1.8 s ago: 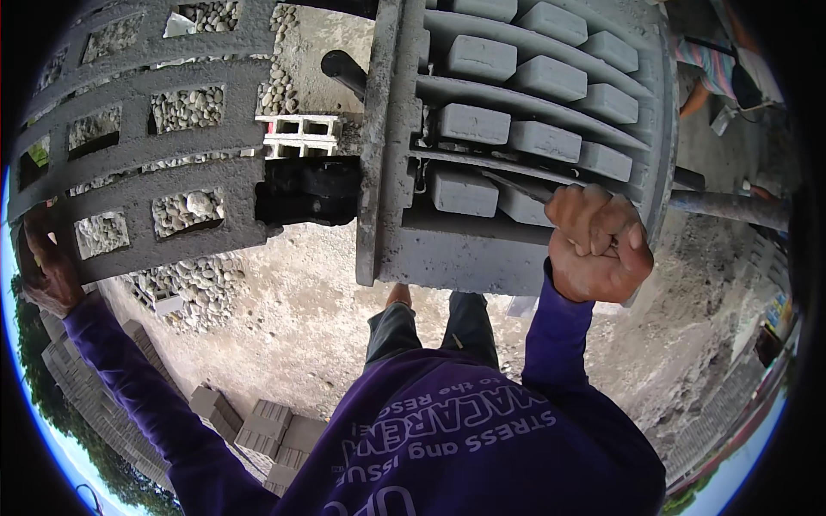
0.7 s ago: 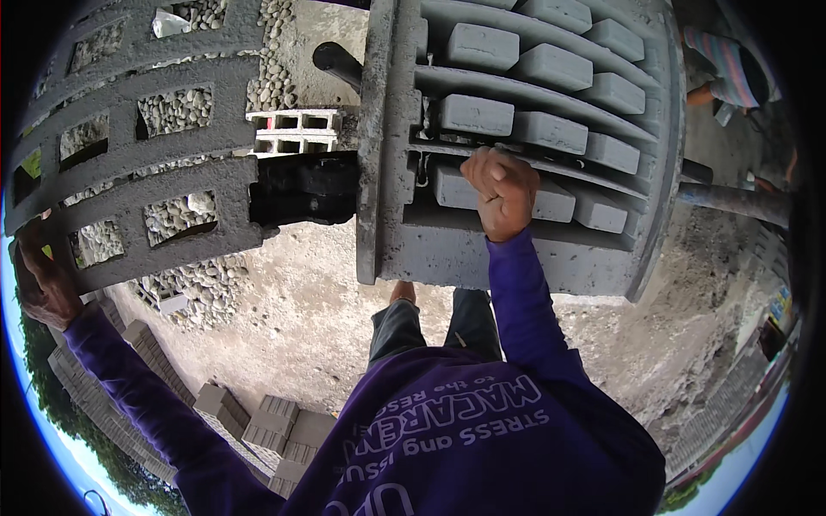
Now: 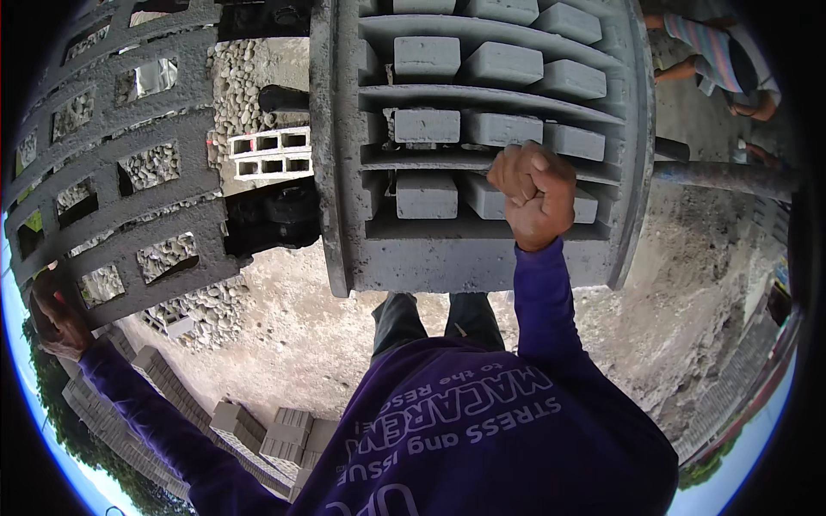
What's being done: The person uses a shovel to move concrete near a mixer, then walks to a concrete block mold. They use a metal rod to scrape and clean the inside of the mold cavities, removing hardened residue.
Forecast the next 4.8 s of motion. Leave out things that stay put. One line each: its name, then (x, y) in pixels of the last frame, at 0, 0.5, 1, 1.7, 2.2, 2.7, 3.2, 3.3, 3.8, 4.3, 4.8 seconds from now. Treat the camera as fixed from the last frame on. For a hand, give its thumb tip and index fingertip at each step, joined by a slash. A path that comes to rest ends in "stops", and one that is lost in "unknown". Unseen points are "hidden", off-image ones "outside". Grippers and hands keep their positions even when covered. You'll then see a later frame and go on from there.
thin metal rod: (475, 172) (618, 242) (491, 140) (521, 136) (549, 155) (601, 164) (579, 158) (574, 157) (563, 156) (551, 156) (566, 154)
left hand: (47, 284)/(44, 272) (53, 292)/(45, 286) (59, 292)/(48, 291) (58, 291)/(48, 290) (49, 288)/(46, 284) (53, 283)/(43, 281) (52, 274)/(44, 271) (54, 284)/(47, 281) (52, 273)/(43, 269) (55, 281)/(44, 276) (54, 280)/(46, 277)

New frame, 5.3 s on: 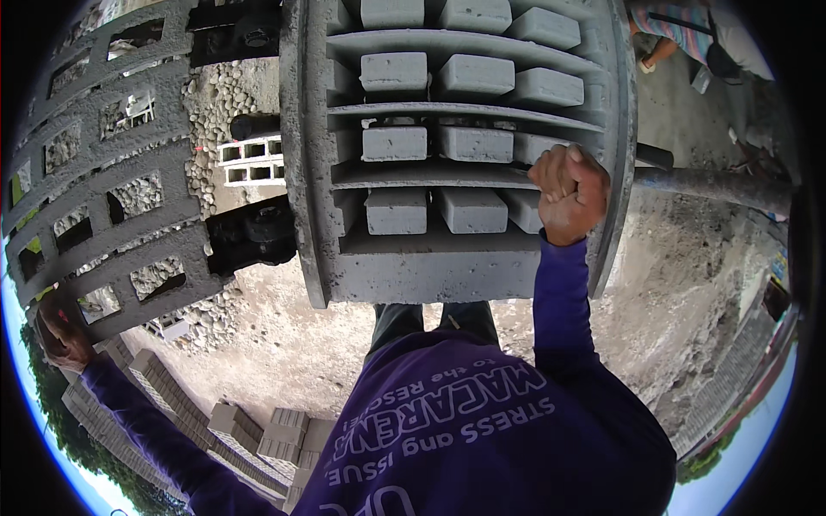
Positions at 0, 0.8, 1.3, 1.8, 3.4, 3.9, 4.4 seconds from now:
thin metal rod: (519, 166) (587, 173) (564, 168) (587, 178) hidden (577, 183) (592, 182)
right hand: (579, 153)/(572, 190) (660, 158)/(649, 196) (623, 153)/(610, 182) (713, 192)/(651, 203) (578, 144)/(575, 185) (674, 170)/(649, 209) (673, 171)/(649, 205)

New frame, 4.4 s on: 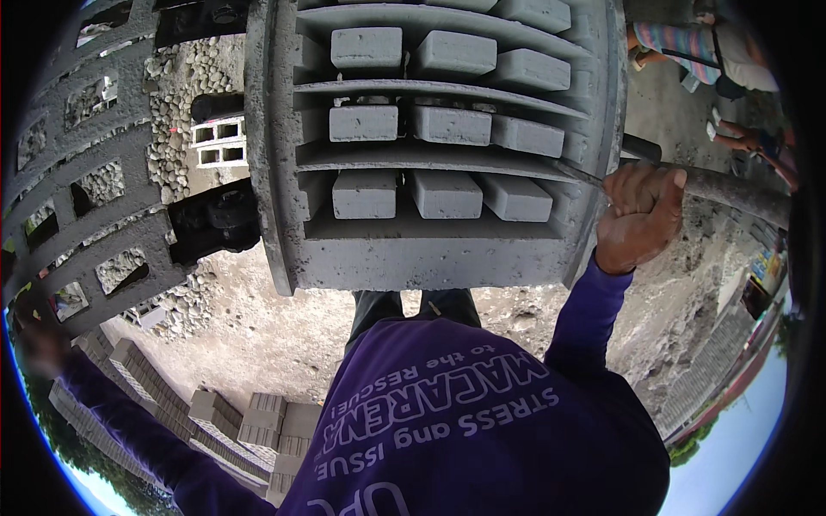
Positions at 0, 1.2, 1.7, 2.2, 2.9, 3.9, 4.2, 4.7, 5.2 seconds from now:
thin metal rod: (580, 174) (570, 176) (489, 91) (468, 87) (438, 82) (541, 101) (533, 98) (571, 119) (549, 110)
left hand: (33, 287)/(24, 282) (36, 302)/(25, 299) (36, 300)/(29, 301) (34, 297)/(25, 294) (34, 305)/(28, 302) (32, 298)/(25, 293) (30, 297)/(28, 292) (32, 300)/(26, 297) (28, 291)/(23, 288)

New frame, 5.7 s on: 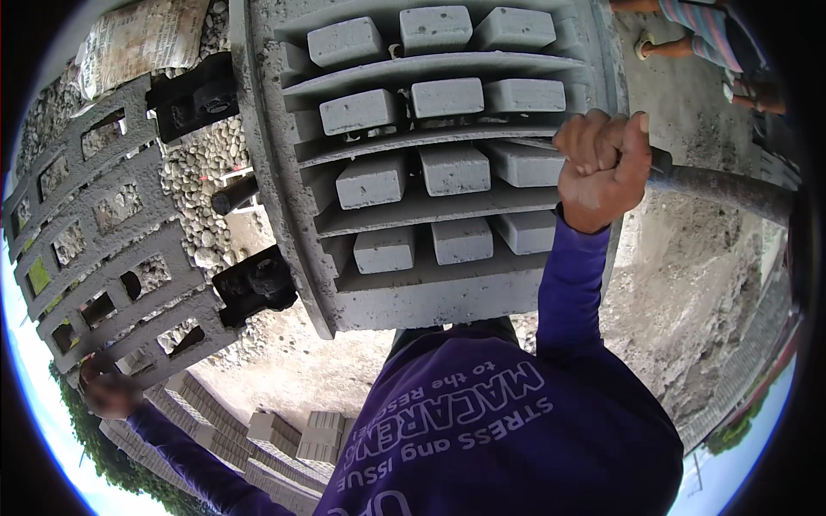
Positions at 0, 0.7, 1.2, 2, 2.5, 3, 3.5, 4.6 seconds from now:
thin metal rod: (534, 143) (533, 143) (570, 150) (566, 125) (467, 117) (489, 112) (469, 112) (573, 63)
left hand: (94, 360)/(88, 360) (94, 360)/(88, 361) (94, 363)/(87, 362) (96, 367)/(89, 366) (97, 371)/(91, 368) (96, 374)/(95, 370) (96, 374)/(94, 371) (92, 381)/(95, 376)
right hand: (645, 125)/(611, 171) (603, 117)/(595, 158) (653, 167)/(640, 201) (739, 140)/(708, 186) (561, 99)/(555, 145) (624, 79)/(601, 142) (680, 66)/(647, 139) unknown

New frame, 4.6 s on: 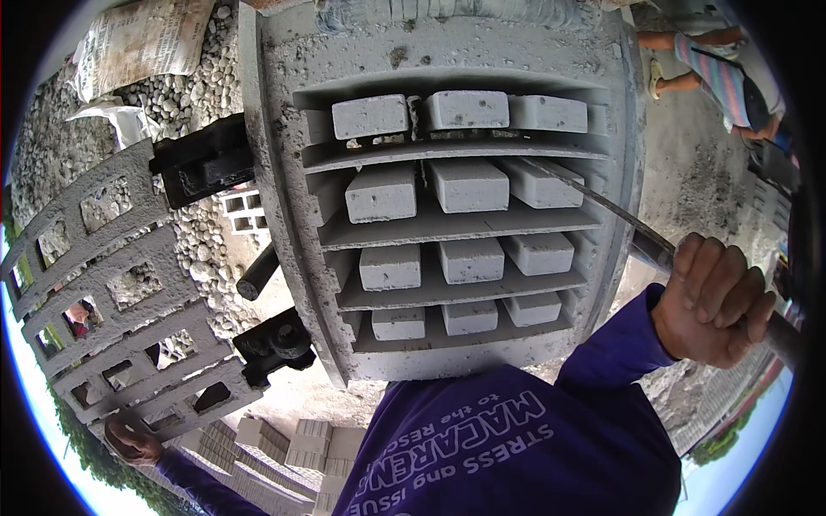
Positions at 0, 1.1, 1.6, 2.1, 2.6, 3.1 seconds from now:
thin metal rod: (604, 203) (599, 183) (593, 177) (580, 182) (563, 176) (599, 185)
right hand: (772, 309)/(725, 328) (684, 200)/(660, 231) (686, 205)/(660, 235) (674, 218)/(649, 245) (652, 184)/(632, 218) (690, 220)/(667, 245)

